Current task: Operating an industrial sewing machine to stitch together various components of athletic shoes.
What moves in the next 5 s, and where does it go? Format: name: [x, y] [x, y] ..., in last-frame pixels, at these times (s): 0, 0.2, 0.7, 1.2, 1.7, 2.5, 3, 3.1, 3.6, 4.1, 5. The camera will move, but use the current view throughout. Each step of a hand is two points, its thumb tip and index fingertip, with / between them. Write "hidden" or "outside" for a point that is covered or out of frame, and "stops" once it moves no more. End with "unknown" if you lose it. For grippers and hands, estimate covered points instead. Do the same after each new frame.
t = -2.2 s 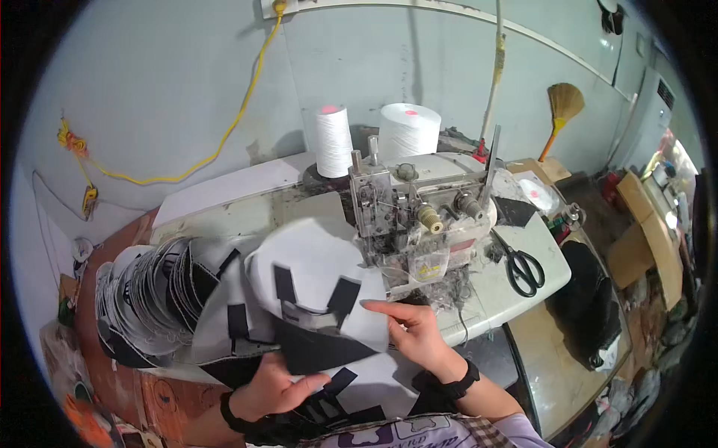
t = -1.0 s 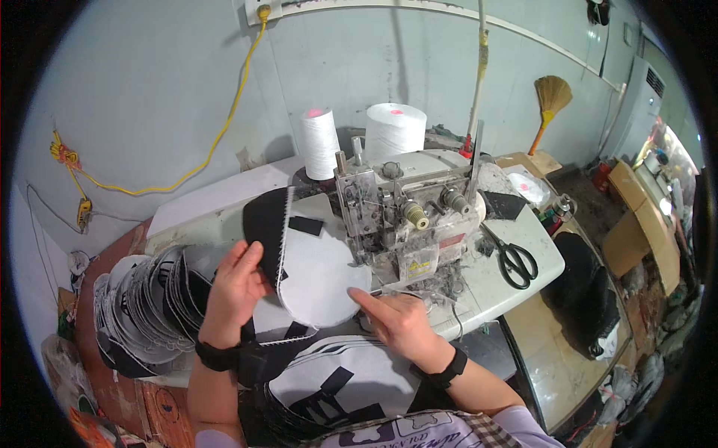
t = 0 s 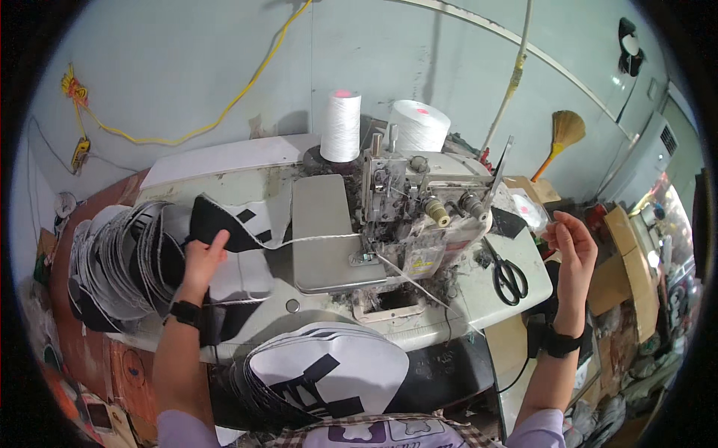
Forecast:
grey and black fabric shoe upper: [238, 224] [223, 229] [230, 244] stops
metal tweezers: [501, 166] [501, 166] [497, 165] [511, 147] [426, 197] [310, 168] [319, 154] [323, 164] [325, 153] [303, 162] [355, 206]
grey metal sewing machine cloth plate: [325, 235] [325, 235] [325, 235] [325, 235] [325, 225] [291, 235] [287, 235] [289, 235] [291, 234] [290, 234] [297, 229]
left hand: [223, 233]/[219, 258] [176, 240]/[175, 259] [267, 322]/[264, 311] [337, 311]/[334, 279] [365, 293]/[356, 265] [287, 282]/[252, 243] [287, 281]/[251, 241] [287, 281]/[251, 240] [290, 282]/[254, 241] [288, 283]/[253, 241] [275, 287]/[248, 243]
right hand: [560, 225]/[554, 216] [547, 208]/[541, 195] [495, 149]/[490, 165] [566, 125]/[550, 134] [486, 197]/[477, 196] [340, 169]/[356, 169] [356, 169]/[364, 164] [356, 174]/[365, 171] [353, 169]/[367, 168] [339, 157]/[356, 162] [368, 214]/[373, 215]

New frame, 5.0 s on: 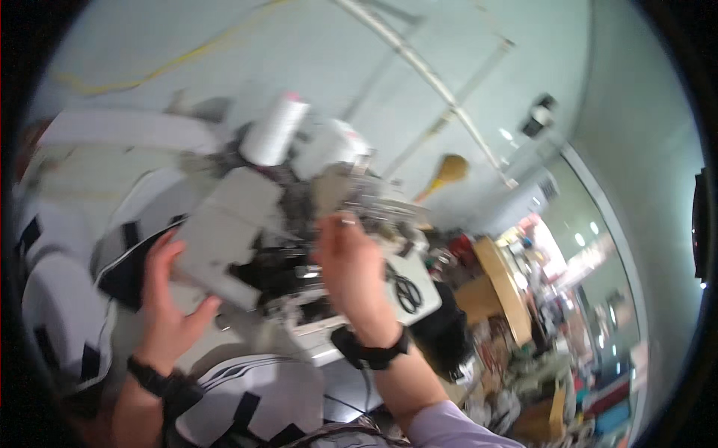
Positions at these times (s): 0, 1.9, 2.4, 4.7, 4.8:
metal tweezers: [342, 221] [319, 203] [343, 209] hidden hidden
right hand: [321, 228]/[324, 229] [307, 211]/[317, 226] [344, 200]/[337, 203] [275, 189]/[293, 195] [271, 195]/[291, 197]

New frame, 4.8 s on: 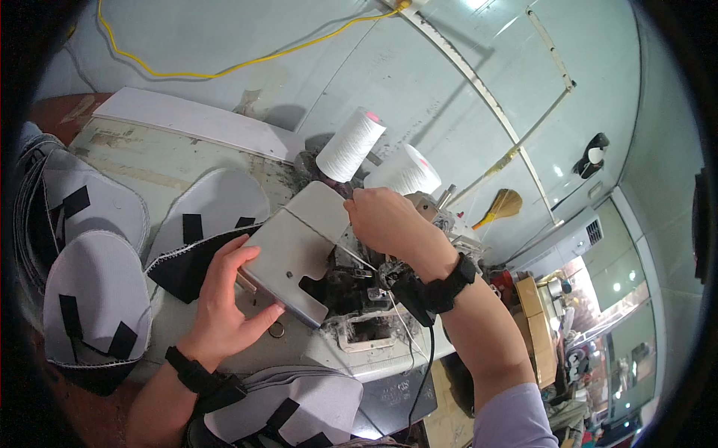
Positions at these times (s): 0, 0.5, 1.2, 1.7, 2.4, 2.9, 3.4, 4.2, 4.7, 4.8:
metal tweezers: hidden [412, 225] [400, 274] [393, 244] [397, 301] [407, 291] [463, 322] [427, 335] [373, 351] [359, 351]
grey metal sewing machine cloth plate: [294, 248] [296, 247] [296, 249] [297, 248] [299, 248] [297, 247] [331, 257] stops
left hand: [275, 307]/[255, 251] [273, 307]/[253, 250] [276, 306]/[256, 251] [273, 306]/[255, 250] [275, 305]/[257, 249] [275, 306]/[257, 251] [284, 339]/[269, 268] [282, 370]/[278, 296] [333, 360]/[336, 346] [336, 360]/[334, 352]
right hand: [344, 212]/[362, 216] [400, 224]/[406, 228] [408, 271]/[396, 271] [387, 243]/[386, 255] [398, 309]/[389, 294] [409, 287]/[398, 283] [477, 332]/[467, 321] [436, 339]/[426, 332] [397, 362]/[399, 337] [417, 313]/[461, 291]

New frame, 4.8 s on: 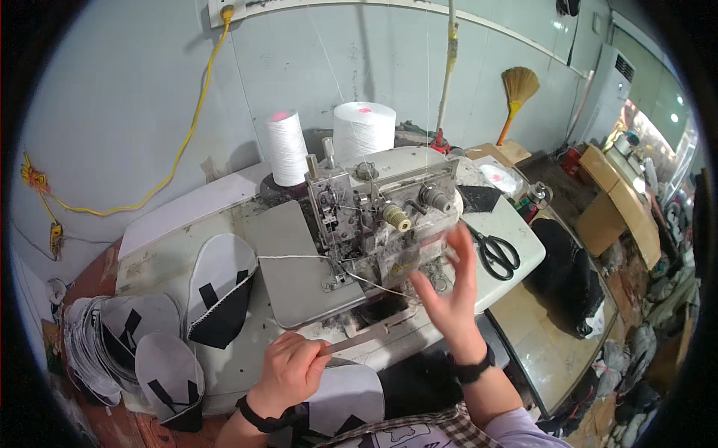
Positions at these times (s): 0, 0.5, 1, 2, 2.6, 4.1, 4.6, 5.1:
metal tweezers: [353, 340] [322, 351] [321, 349] [326, 340] [322, 332] [304, 331] [305, 329] [297, 325]
left hand: [331, 355]/[323, 349] [315, 352]/[317, 350] [317, 351]/[317, 348] [322, 348]/[315, 344] [316, 345]/[313, 341] [300, 345]/[303, 339] [301, 344]/[304, 338] [292, 343]/[299, 338]
right hand: [409, 278]/[459, 228] [389, 277]/[443, 225] [377, 266]/[390, 252] [398, 262]/[400, 254] [385, 262]/[386, 251] [382, 269]/[397, 252] [379, 273]/[434, 224] [374, 264]/[440, 212]

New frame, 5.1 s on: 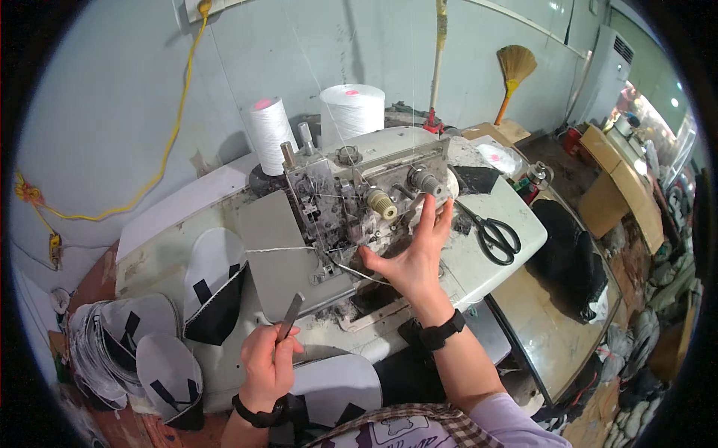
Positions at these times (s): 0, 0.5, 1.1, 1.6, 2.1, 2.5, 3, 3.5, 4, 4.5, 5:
metal tweezers: [288, 319] [298, 313] [405, 370] [393, 305] [378, 288] [388, 277] [403, 296] [386, 286] [396, 267] [396, 294] [391, 301]
sewing machine front cover with yellow label: [393, 244] [386, 238] [385, 294] stops
left hand: [283, 338]/[291, 333] [294, 336]/[299, 329] [354, 387]/[351, 375] [339, 357]/[337, 350] [338, 352]/[335, 349] [337, 351]/[335, 347] stops
right hand: [366, 252]/[434, 195] [365, 253]/[432, 193] [388, 382]/[373, 375] [375, 297]/[367, 271] [370, 285]/[365, 262] [385, 282]/[375, 266] [406, 304]/[398, 291] [377, 291]/[373, 272] [382, 267]/[382, 260] [393, 303]/[387, 287] [385, 303]/[380, 286]

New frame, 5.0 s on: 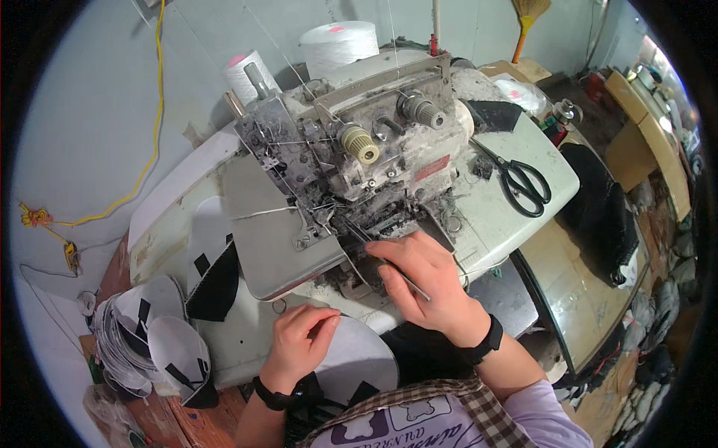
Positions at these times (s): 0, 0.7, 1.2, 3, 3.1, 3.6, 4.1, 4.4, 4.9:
metal tweezers: [393, 267] [378, 247] [390, 252] [341, 272] [354, 271] [342, 265] [406, 270] [410, 276] [360, 351]
right hand: [386, 269]/[377, 249] [381, 263]/[363, 234] [388, 264]/[375, 243] [341, 293]/[348, 266] [351, 293]/[359, 264] [341, 278]/[347, 262] [406, 279]/[405, 270] [412, 282]/[410, 275] [454, 234]/[442, 211]

